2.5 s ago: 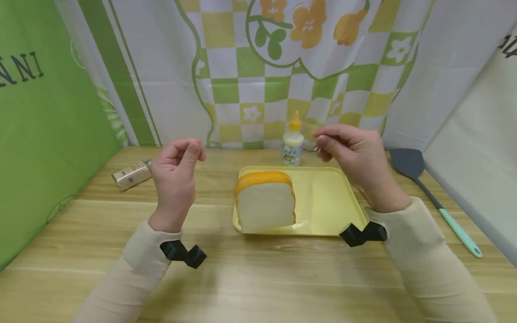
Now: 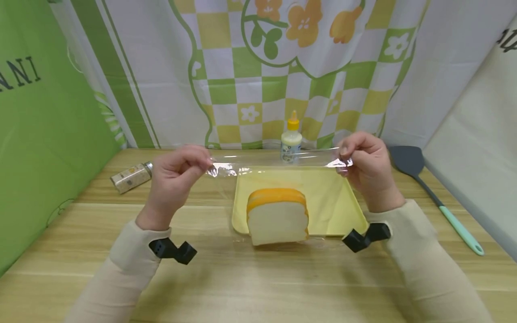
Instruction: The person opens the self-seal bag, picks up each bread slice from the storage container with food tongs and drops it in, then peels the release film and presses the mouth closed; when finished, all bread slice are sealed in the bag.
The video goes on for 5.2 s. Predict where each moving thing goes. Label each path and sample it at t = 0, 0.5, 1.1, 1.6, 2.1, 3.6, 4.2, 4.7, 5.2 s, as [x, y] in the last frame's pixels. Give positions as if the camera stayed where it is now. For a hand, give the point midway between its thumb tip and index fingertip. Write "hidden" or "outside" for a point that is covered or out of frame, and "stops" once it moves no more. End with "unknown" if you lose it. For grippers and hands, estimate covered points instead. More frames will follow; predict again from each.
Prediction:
clear self-seal bag with bread slices: [277, 203] [277, 204] [305, 211] [305, 212] [303, 212] [279, 203] [277, 206] stops
thin clear release film strip: [276, 156] [276, 158] hidden hidden hidden [291, 261] stops
left hand: [213, 166] [212, 170] [196, 154] [221, 155] [242, 164] [224, 156] [228, 154] [228, 154] [239, 155]
right hand: [346, 155] [347, 157] [361, 156] [363, 155] [362, 155] [342, 160] [308, 144] [258, 169] [258, 171]

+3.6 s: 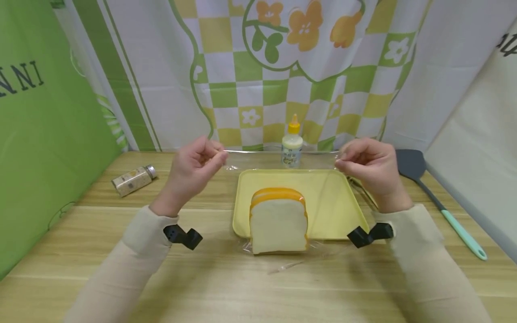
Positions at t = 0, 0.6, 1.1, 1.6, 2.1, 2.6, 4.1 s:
left hand: [226, 159] [229, 157] [229, 157] [240, 158] [232, 161] [226, 161] unknown
right hand: [343, 163] [308, 148] [259, 173] [259, 174] [291, 170] [311, 167] unknown

